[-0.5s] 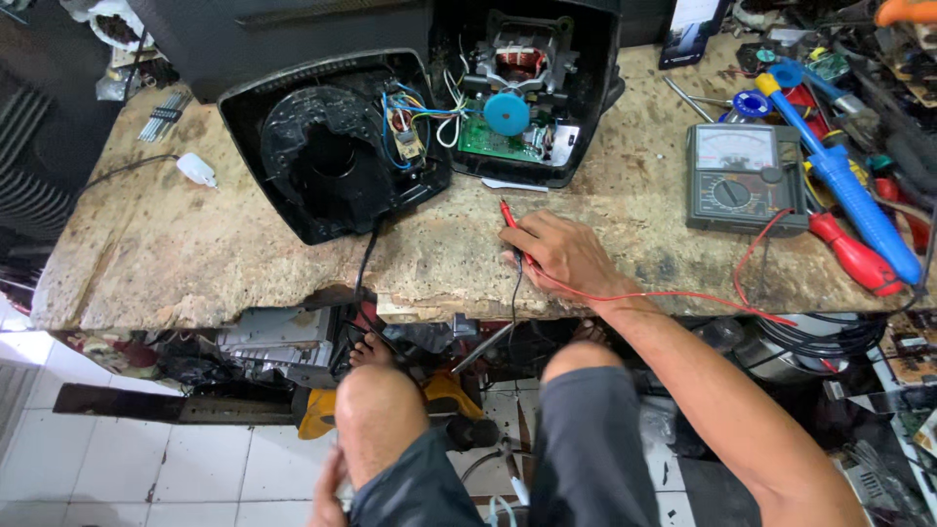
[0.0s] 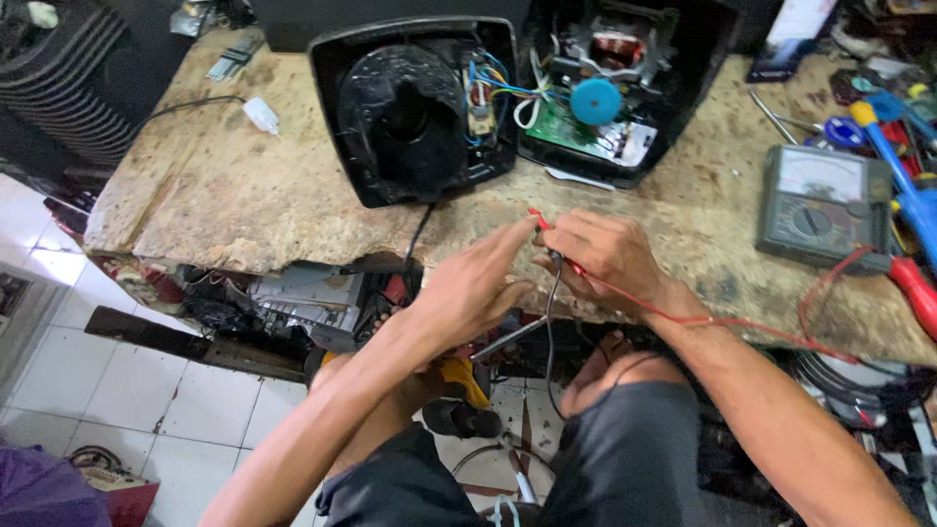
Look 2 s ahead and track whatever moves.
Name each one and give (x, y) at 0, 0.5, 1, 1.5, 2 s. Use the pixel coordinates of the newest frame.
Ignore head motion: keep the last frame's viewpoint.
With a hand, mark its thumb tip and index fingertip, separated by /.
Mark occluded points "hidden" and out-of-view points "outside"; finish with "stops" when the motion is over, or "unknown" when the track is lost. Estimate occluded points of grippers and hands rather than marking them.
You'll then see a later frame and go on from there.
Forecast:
red multimeter probe: (558, 244) (551, 238) (552, 231) (594, 289) outside
black multimeter probe: (553, 253) (550, 249) (553, 244) (551, 231) (546, 282)
left hand: (522, 291)/(537, 227) (534, 254)/(549, 213) (538, 244)/(552, 209) (525, 244)/(538, 220) (527, 263)/(541, 235)
right hand: (539, 256)/(539, 243) (526, 249)/(536, 243) (526, 236)/(540, 237) (595, 326)/(602, 258) outside

